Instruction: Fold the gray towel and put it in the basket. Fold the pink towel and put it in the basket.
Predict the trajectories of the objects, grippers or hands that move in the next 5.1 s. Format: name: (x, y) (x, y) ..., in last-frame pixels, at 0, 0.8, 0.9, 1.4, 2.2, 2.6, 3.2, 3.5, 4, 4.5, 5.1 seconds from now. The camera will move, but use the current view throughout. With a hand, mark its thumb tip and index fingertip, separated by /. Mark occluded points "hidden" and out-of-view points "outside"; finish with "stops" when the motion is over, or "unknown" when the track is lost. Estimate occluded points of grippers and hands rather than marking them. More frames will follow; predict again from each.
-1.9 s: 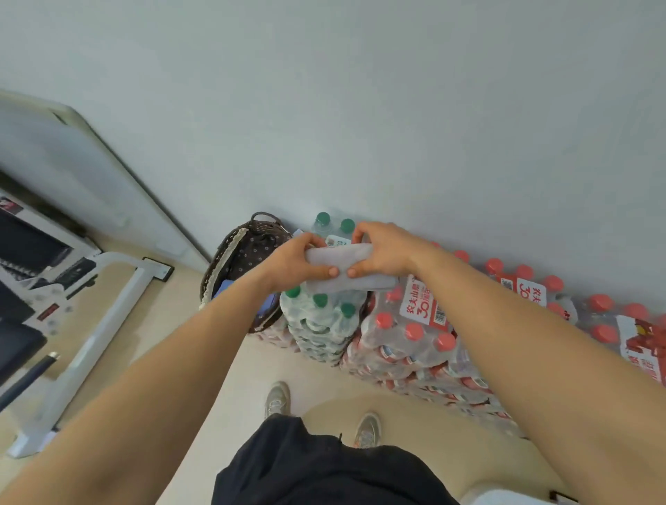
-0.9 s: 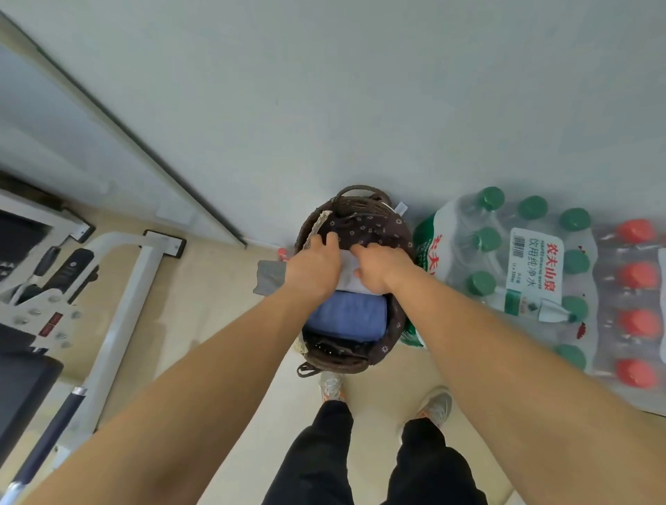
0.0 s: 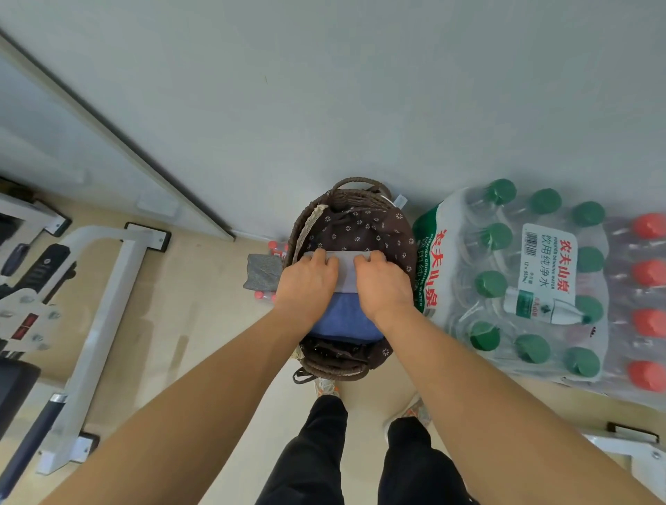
left hand: (312, 285)/(321, 276) (307, 330)/(303, 315) (296, 363)/(291, 349) outside outside outside outside outside outside outside outside
right hand: (374, 279)/(364, 264) (381, 306)/(367, 280) (376, 328)/(360, 298) outside unknown

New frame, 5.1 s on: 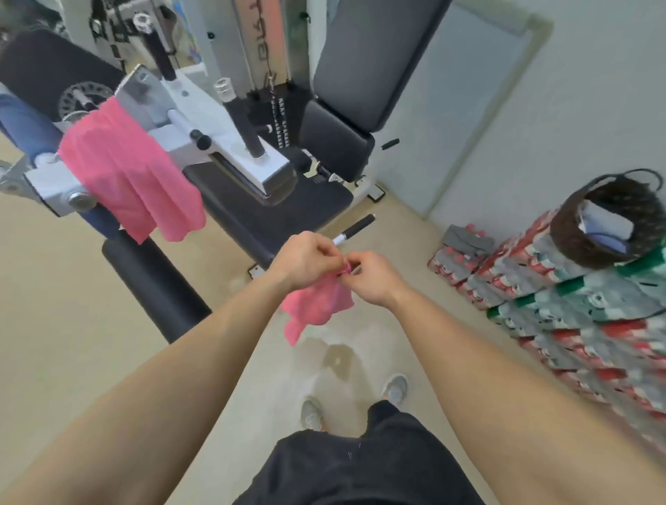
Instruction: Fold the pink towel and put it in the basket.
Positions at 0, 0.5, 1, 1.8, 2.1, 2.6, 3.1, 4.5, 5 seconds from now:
pink towel: (317, 300) (514, 320) outside outside outside outside outside outside outside
left hand: (348, 263)/(341, 270) (595, 301)/(583, 301) outside outside outside outside outside outside outside
right hand: (343, 274)/(345, 281) (589, 315)/(571, 314) outside outside outside outside outside outside outside

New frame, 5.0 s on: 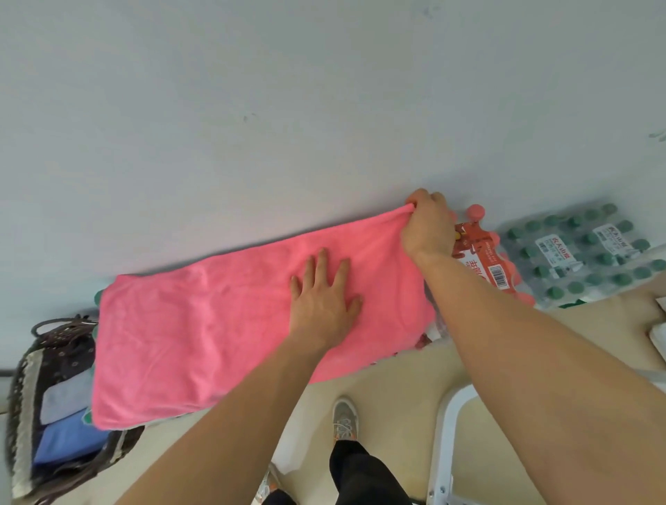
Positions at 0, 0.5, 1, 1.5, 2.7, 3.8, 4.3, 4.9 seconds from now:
pink towel: (265, 318) (259, 319) (260, 322) (235, 327) (208, 345) (313, 332) (340, 314) (346, 307)
left hand: (357, 296)/(342, 259) (341, 291)/(335, 259) (179, 317)/(158, 287) (94, 305)/(100, 305) (70, 281)/(76, 282) (304, 226)/(311, 217) (365, 213)/(367, 209) (368, 234)/(385, 210)
right hand: (421, 219)/(410, 203) (348, 279)/(353, 250) (225, 316)/(233, 285) (103, 374)/(122, 362) (102, 436)/(85, 436) (384, 363)/(382, 365) (436, 343)/(431, 333) (434, 330)/(438, 323)

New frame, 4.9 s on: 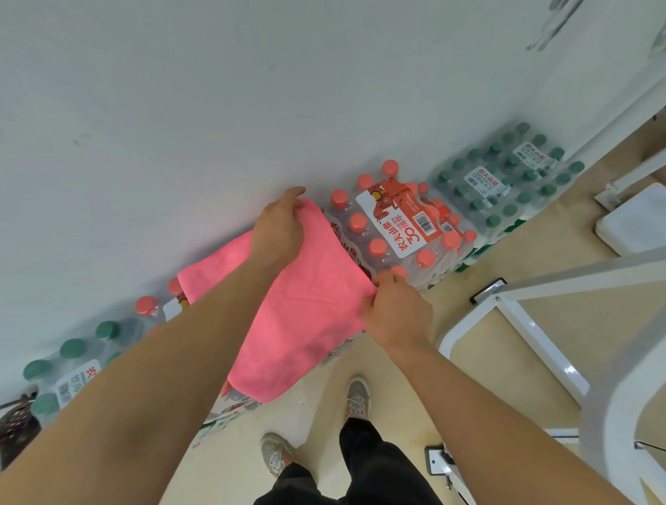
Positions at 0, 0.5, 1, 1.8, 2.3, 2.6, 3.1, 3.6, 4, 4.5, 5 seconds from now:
pink towel: (286, 299) (282, 303) (287, 299) (264, 318) (270, 316) (277, 315) (273, 317) (276, 303) (268, 302) (134, 328) (94, 451)
left hand: (288, 221)/(298, 192) (266, 248)/(269, 230) (220, 271)/(222, 252) (227, 253)/(216, 227) (253, 238)/(250, 235) (269, 228)/(267, 224) (271, 221)/(263, 217) (206, 279)/(203, 278) (152, 301)/(155, 306) outside outside
right hand: (374, 294)/(377, 286) (305, 223)/(298, 201) (310, 210)/(310, 198) (239, 245)/(242, 238) (271, 228)/(266, 228) (276, 221)/(273, 224) (265, 220)/(267, 219) (273, 186)/(270, 186) (285, 169)/(283, 168) (193, 158)/(189, 153) (176, 275)/(178, 271)

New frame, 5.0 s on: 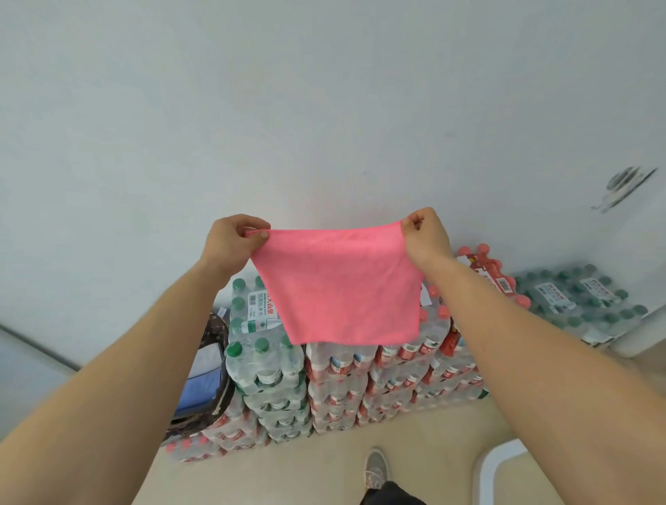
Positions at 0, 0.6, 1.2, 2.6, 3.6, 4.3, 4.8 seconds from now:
pink towel: (338, 283) (343, 298) (347, 284) (350, 309) (364, 301) (362, 296) (366, 292)
left hand: (266, 235)/(268, 229) (294, 257)/(295, 250) (293, 242)/(289, 238) (308, 338)/(303, 337) (364, 289)/(347, 273) (335, 291)/(313, 274) (321, 293)/(307, 285)
right hand: (410, 218)/(408, 220) (395, 248)/(394, 246) (384, 234)/(386, 232) (403, 317)/(405, 314) (372, 286)/(374, 269) (388, 279)/(392, 260) (342, 310)/(336, 274)

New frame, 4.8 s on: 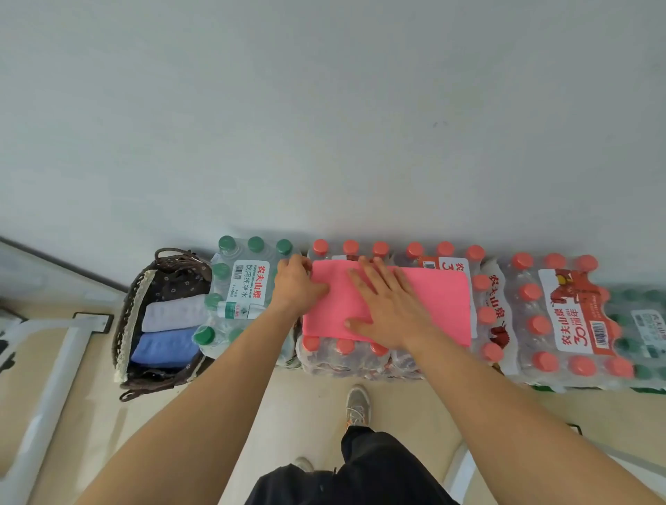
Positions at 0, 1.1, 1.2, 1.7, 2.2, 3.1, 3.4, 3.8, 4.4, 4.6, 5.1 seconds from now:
pink towel: (387, 302) (312, 290) (311, 290) (301, 279) (320, 292) (335, 302) (337, 303) (342, 306) (335, 303) stops
left hand: (326, 286)/(311, 270) (261, 254)/(251, 246) (259, 253)/(249, 244) (266, 234)/(260, 230) (314, 238)/(305, 238) (368, 300)/(371, 298) (317, 283)/(326, 257) (341, 310)/(325, 264) (327, 272)/(318, 259) (326, 270)/(314, 256) (334, 288)/(306, 285)
right hand: (348, 320)/(353, 265) (303, 312)/(325, 261) (301, 313)/(326, 262) (284, 298)/(313, 254) (336, 309)/(351, 276) (378, 286)/(380, 262) (343, 293)/(355, 261) (349, 295)/(367, 258) (322, 328)/(352, 265) (325, 334)/(350, 261) (324, 312)/(345, 266)

